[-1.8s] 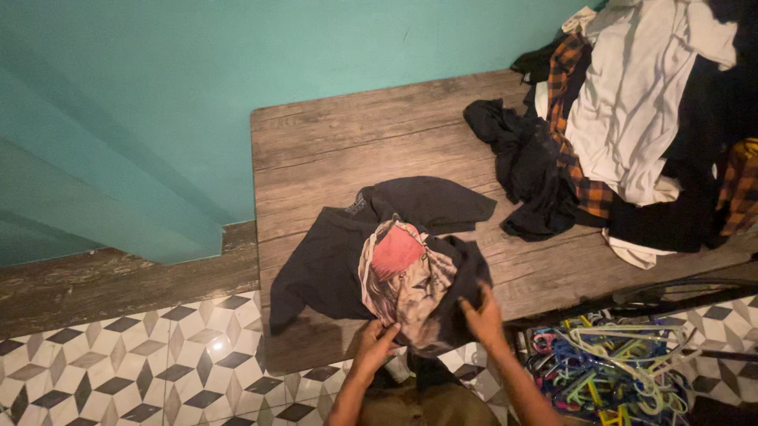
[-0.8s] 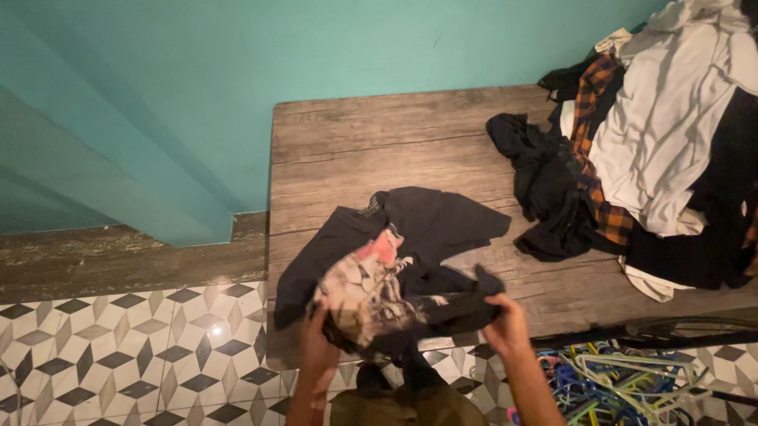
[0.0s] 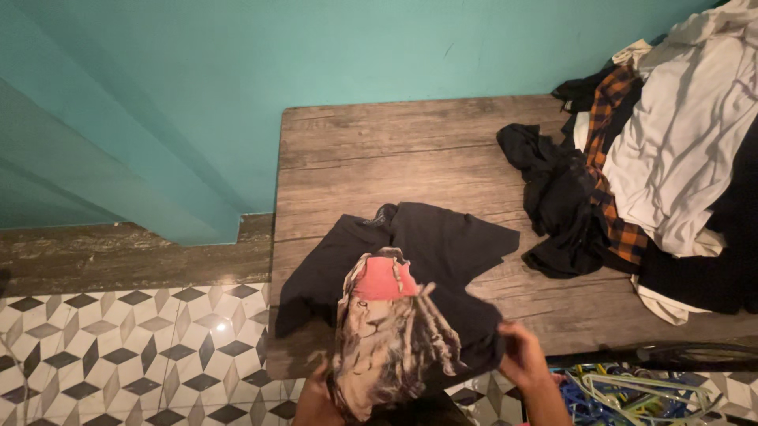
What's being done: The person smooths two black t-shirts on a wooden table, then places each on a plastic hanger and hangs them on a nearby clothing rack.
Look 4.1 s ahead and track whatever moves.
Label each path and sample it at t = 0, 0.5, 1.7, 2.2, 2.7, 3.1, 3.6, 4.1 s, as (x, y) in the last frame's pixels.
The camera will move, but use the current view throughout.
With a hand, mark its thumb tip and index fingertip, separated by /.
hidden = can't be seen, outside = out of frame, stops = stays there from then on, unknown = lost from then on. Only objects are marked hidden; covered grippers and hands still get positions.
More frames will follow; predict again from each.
black t-shirt with lion print: (391, 314) (395, 304) (402, 281) (414, 288) (402, 291) (411, 296) (424, 277) (439, 295)
left hand: (326, 357)/(361, 354) (311, 341)/(329, 331) (333, 322)/(294, 297) (304, 311)/(286, 281) (333, 357)/(319, 330) (306, 328)/(302, 309) (277, 304)/(280, 290) (138, 285)/(132, 270)
right hand: (504, 322)/(487, 317) (514, 307)/(499, 305) (492, 303)/(521, 282) (563, 289)/(550, 281) (504, 320)/(500, 314) (525, 296)/(527, 303) (578, 278)/(562, 280) (697, 273)/(681, 247)

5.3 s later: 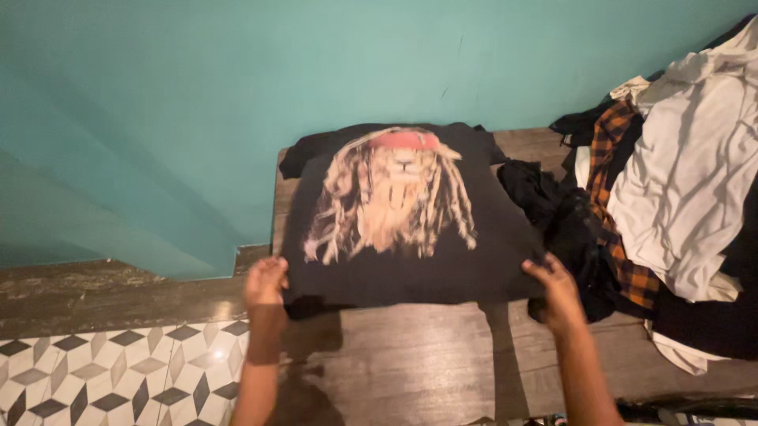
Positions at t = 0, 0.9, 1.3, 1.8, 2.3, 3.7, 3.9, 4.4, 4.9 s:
black t-shirt with lion print: (400, 213) (404, 254) (400, 270) (404, 289) (401, 289) (401, 289) (400, 292) (404, 278) (405, 272)
left hand: (281, 265)/(274, 260) (312, 358)/(302, 353) (297, 388)/(288, 383) (337, 380)/(319, 357) (361, 371)/(346, 340) (364, 212)/(352, 189) (364, 211)/(351, 188) (365, 208)/(352, 187) (364, 215)/(344, 188)
right hand: (526, 265)/(532, 250) (524, 336)/(525, 346) (525, 373)/(530, 378) (509, 369)/(526, 351) (463, 364)/(475, 333) (465, 193)/(466, 181) (489, 204)/(492, 190) (482, 208)/(484, 192) (440, 200)/(452, 177)

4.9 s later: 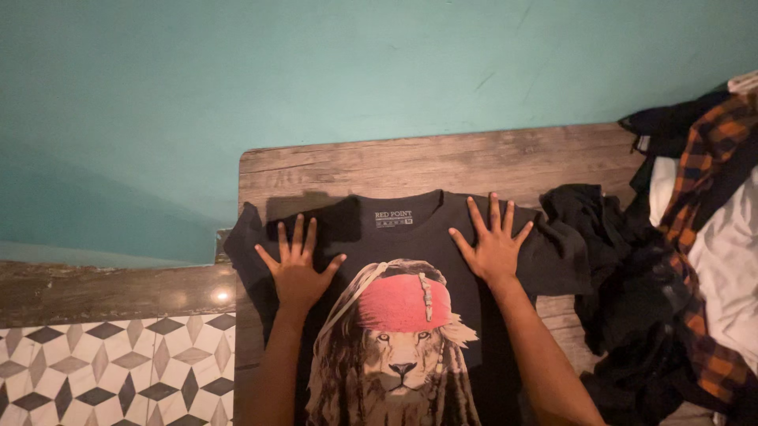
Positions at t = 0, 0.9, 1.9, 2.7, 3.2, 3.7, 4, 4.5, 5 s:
black t-shirt with lion print: (397, 349) (394, 352) (401, 327) stops
left hand: (341, 259)/(312, 221) (213, 256)/(178, 259) (377, 258)/(354, 227) outside outside outside outside outside outside
right hand: (451, 233)/(471, 198) (451, 231)/(469, 199) (417, 249)/(438, 215) outside outside outside outside outside outside

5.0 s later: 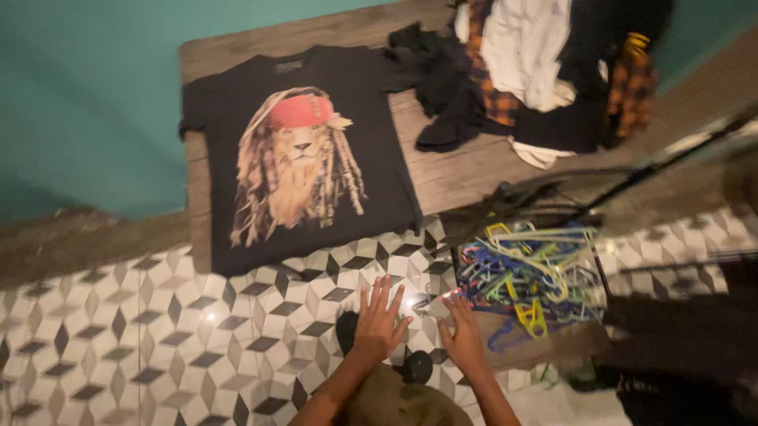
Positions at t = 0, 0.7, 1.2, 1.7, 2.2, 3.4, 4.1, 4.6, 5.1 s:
pale blue plastic hanger: (527, 258) (527, 258) (527, 258) (527, 258) (527, 258) (572, 266) (406, 271) (340, 274) (346, 285)
left hand: (410, 317)/(400, 285) (398, 319)/(409, 288) (425, 323)/(441, 295) (486, 316)/(503, 290) (508, 302)/(522, 283) (525, 254)/(526, 254) (363, 264)/(365, 263) (286, 279)/(286, 277) (290, 307)/(281, 304)
right hand: (440, 320)/(446, 301) (428, 329)/(443, 317) (449, 345)/(465, 334) (511, 339)/(525, 329) (546, 329)/(556, 323) (593, 304)/(614, 304) (456, 257)/(463, 249) (387, 254)/(400, 255) (393, 262)/(406, 263)

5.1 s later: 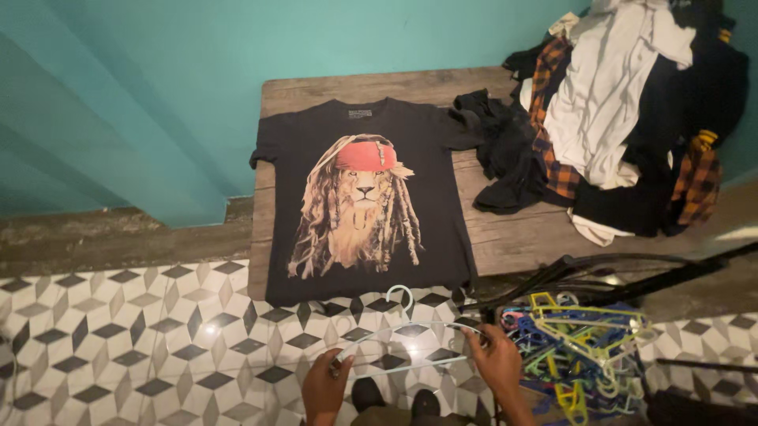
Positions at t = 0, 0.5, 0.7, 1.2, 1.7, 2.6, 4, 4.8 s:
black t-shirt with lion print: (365, 199) (365, 199) (365, 199) (365, 199) (365, 199) (383, 236) (381, 249) (383, 252)
pale blue plastic hanger: (409, 344) (420, 366) (417, 348) (399, 299) (399, 284) (400, 246) (398, 287) (388, 277)
left hand: (351, 358)/(341, 353) (362, 381)/(351, 376) (359, 365)/(348, 360) (337, 306)/(329, 302) (341, 284)/(332, 282) (353, 253)/(339, 248) (345, 299)/(331, 299) (338, 289)/(322, 263)
right hand: (466, 331)/(478, 333) (479, 342)/(488, 342) (478, 331)/(489, 330) (456, 289)/(467, 289) (453, 277)/(464, 278) (448, 237)/(460, 235) (451, 276)/(463, 276) (441, 266)/(450, 264)

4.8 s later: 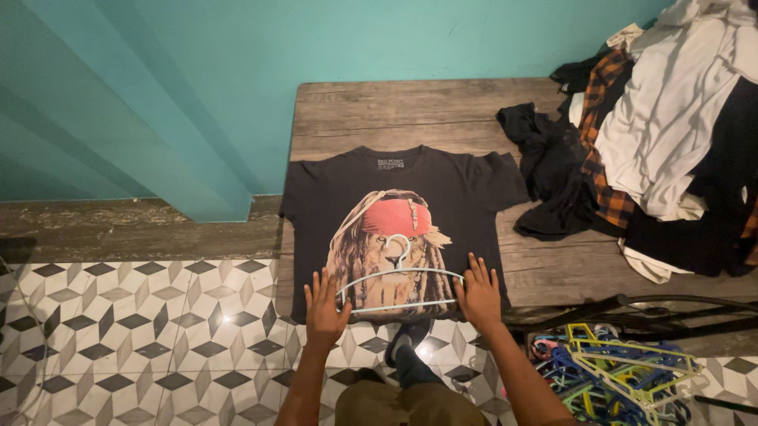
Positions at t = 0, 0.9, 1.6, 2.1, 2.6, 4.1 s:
pale blue plastic hanger: (400, 288) (400, 294) (400, 226) (393, 193) (393, 175) (359, 162)
left hand: (348, 300)/(332, 273) (346, 308)/(332, 285) (348, 231)/(344, 222) (339, 190)/(337, 191) (342, 171)/(339, 170) (306, 169)/(305, 170)
right hand: (456, 279)/(465, 277) (457, 287)/(466, 287) (456, 221)/(464, 225) (444, 187)/(453, 194) (444, 171)/(450, 178) (429, 162)/(428, 157)

